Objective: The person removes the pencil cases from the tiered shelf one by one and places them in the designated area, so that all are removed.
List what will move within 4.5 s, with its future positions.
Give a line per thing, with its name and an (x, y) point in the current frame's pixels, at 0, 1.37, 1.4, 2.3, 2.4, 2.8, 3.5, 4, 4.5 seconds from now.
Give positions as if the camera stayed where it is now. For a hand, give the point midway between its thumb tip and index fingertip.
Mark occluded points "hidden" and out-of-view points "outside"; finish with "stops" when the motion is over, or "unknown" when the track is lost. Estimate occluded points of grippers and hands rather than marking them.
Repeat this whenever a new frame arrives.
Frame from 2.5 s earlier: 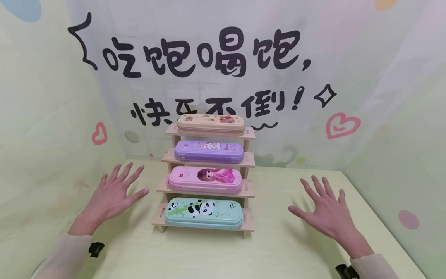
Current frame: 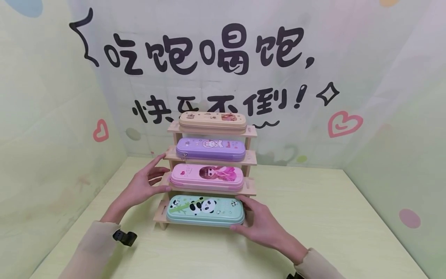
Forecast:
mint green panda pencil case: (206, 210) (207, 211) (207, 211) (208, 213) (208, 214) (212, 216) (223, 216) (242, 213) (273, 205)
right hand: (233, 214) (230, 213) (230, 214) (230, 215) (230, 215) (235, 215) (249, 214) (269, 212) (301, 207)

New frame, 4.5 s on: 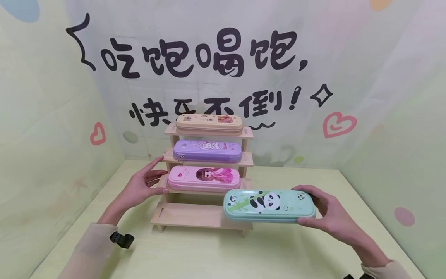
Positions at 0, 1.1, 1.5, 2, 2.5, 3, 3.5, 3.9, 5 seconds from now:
mint green panda pencil case: (269, 205) (298, 185) (296, 184) (294, 183) stops
right hand: (297, 206) (321, 186) (318, 184) (313, 183) (312, 182) (311, 182) (311, 182) (310, 182) (300, 179)

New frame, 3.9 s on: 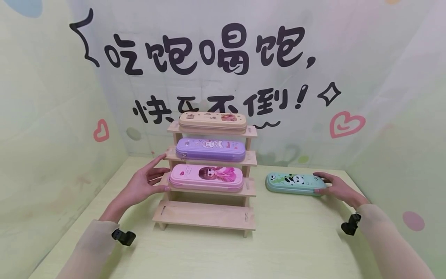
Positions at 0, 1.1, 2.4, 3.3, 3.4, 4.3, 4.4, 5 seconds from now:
right hand: (315, 183) (305, 180) (242, 180) (234, 179) stops

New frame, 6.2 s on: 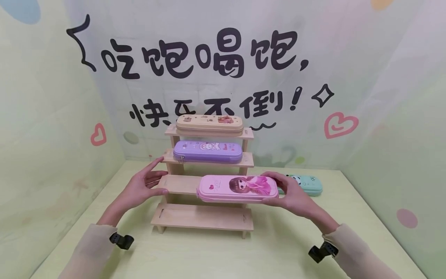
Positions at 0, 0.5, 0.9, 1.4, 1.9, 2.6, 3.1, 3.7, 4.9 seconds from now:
pink princess pencil case: (238, 188) (266, 192) (295, 196) (304, 200) (301, 201) (301, 201) (301, 201) (301, 200) (275, 200)
right hand: (261, 189) (293, 193) (322, 198) (329, 202) (325, 201) (324, 201) (323, 202) (324, 202) (283, 169)

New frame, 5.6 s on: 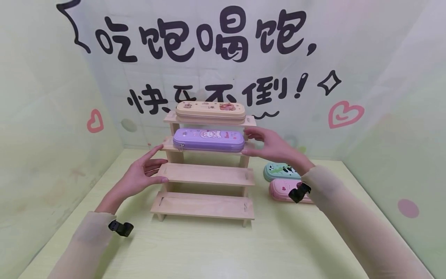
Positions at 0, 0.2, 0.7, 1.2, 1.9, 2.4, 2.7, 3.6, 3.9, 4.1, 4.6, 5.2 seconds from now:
purple cartoon pencil case: (208, 139) (208, 139) (209, 140) (208, 140) (210, 142) (211, 142) (212, 142) (215, 143) (217, 145) (219, 147) (232, 150) (262, 167)
right hand: (244, 142) (240, 141) (237, 141) (233, 140) (232, 141) (233, 143) (234, 143) (237, 145) (241, 145) (243, 146) (257, 150) (289, 167)

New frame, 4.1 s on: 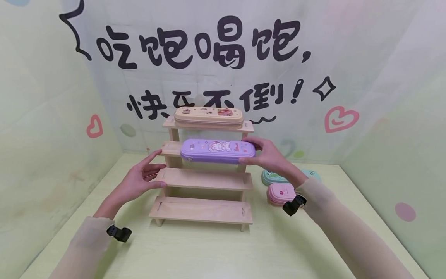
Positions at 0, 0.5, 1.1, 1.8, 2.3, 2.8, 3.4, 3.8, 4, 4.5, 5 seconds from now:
purple cartoon pencil case: (217, 151) (229, 155) (259, 171) (297, 187) (319, 204) (316, 216) (313, 217) stops
right hand: (241, 151) (254, 154) (286, 171) (324, 188) (347, 206) (343, 216) (341, 217) (339, 218) stops

